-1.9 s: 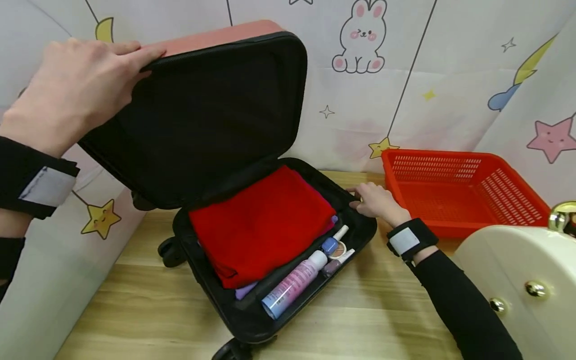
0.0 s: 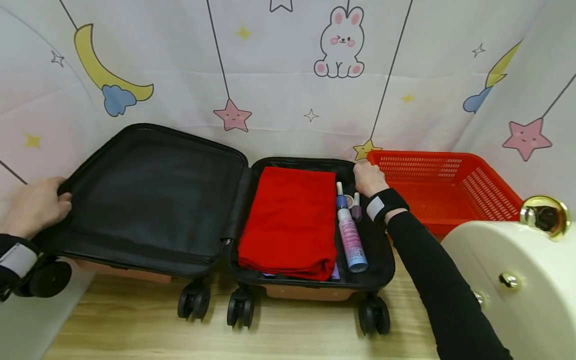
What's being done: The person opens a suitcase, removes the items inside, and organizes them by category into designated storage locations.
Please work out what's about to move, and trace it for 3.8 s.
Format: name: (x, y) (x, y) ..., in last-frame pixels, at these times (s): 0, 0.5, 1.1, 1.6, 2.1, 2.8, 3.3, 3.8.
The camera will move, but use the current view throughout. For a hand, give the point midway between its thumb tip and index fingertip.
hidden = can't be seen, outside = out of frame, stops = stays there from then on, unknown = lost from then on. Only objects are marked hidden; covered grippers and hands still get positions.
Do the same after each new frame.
folded red garment: (291, 222) (291, 222) (291, 222) (296, 214) (303, 206) (298, 211) (296, 217) hidden
right hand: (352, 178) (323, 168) (299, 179) (297, 162) (314, 150) (320, 159) (322, 182) unknown

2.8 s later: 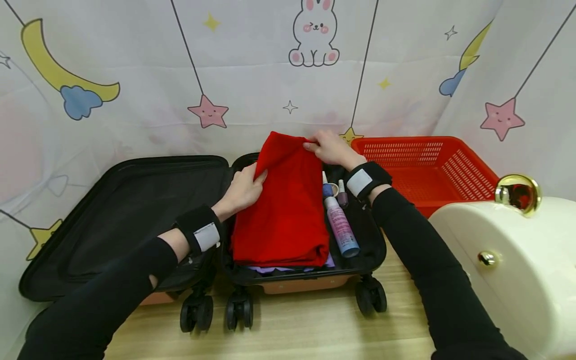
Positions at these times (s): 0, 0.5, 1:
left hand: (263, 173) (250, 180) unknown
right hand: (301, 152) (306, 174) unknown

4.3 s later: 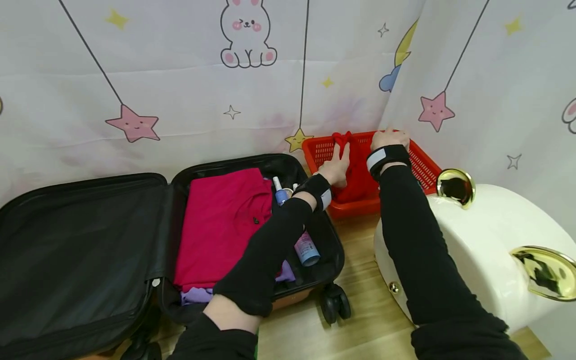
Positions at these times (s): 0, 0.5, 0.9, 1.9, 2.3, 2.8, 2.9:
magenta shirt: (223, 225) (223, 225) (223, 225) (223, 232) (224, 233) (195, 168) (189, 141)

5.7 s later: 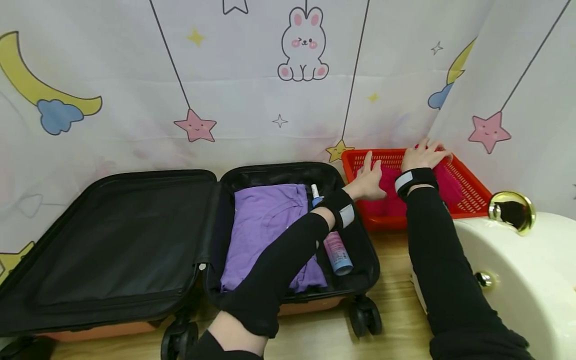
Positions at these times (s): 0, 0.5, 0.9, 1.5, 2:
lavender shirt: (264, 222) (264, 222) (270, 248) (271, 249) (271, 239)
left hand: (375, 176) (288, 170) (257, 196) (268, 201) (263, 172)
right hand: (405, 161) (335, 145) (294, 188) (298, 206) (302, 191)

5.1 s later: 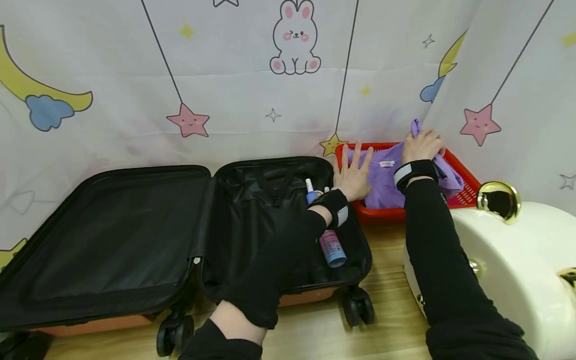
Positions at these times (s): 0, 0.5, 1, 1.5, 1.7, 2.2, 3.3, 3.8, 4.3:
lavender shirt: (387, 180) (401, 182) stops
cream cosmetics organizer with gold handle: (511, 272) (511, 272) (511, 272) (511, 272) (511, 272) (511, 272) (459, 267) (471, 271) (468, 271)
left hand: (363, 167) (347, 170) (319, 226) (283, 284) (283, 277) (281, 266) (335, 239) (398, 249) (354, 247)
right hand: (406, 140) (391, 132) (331, 166) (343, 145) (376, 128) unknown

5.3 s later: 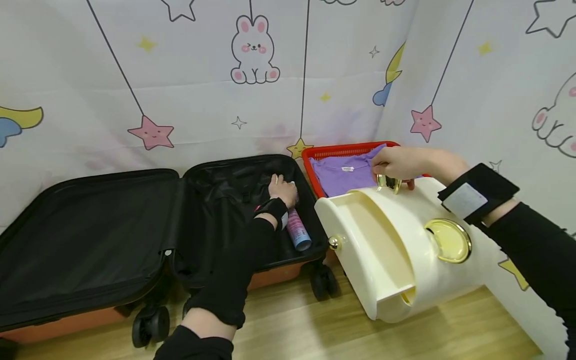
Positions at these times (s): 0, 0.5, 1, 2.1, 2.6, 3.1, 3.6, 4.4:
cream cosmetics organizer with gold handle: (414, 245) (413, 247) (409, 250) (405, 254) (407, 254) (409, 248) (410, 253) (418, 263)
small round powder compact: hidden hidden (314, 158) (362, 236) hidden hidden hidden hidden
left hand: (287, 191) (286, 186) (311, 158) (356, 220) (349, 200) (352, 206) (359, 229) (339, 217)
right hand: (367, 178) (368, 177) (368, 178) (368, 179) (368, 179) (369, 179) (374, 180) (385, 181)

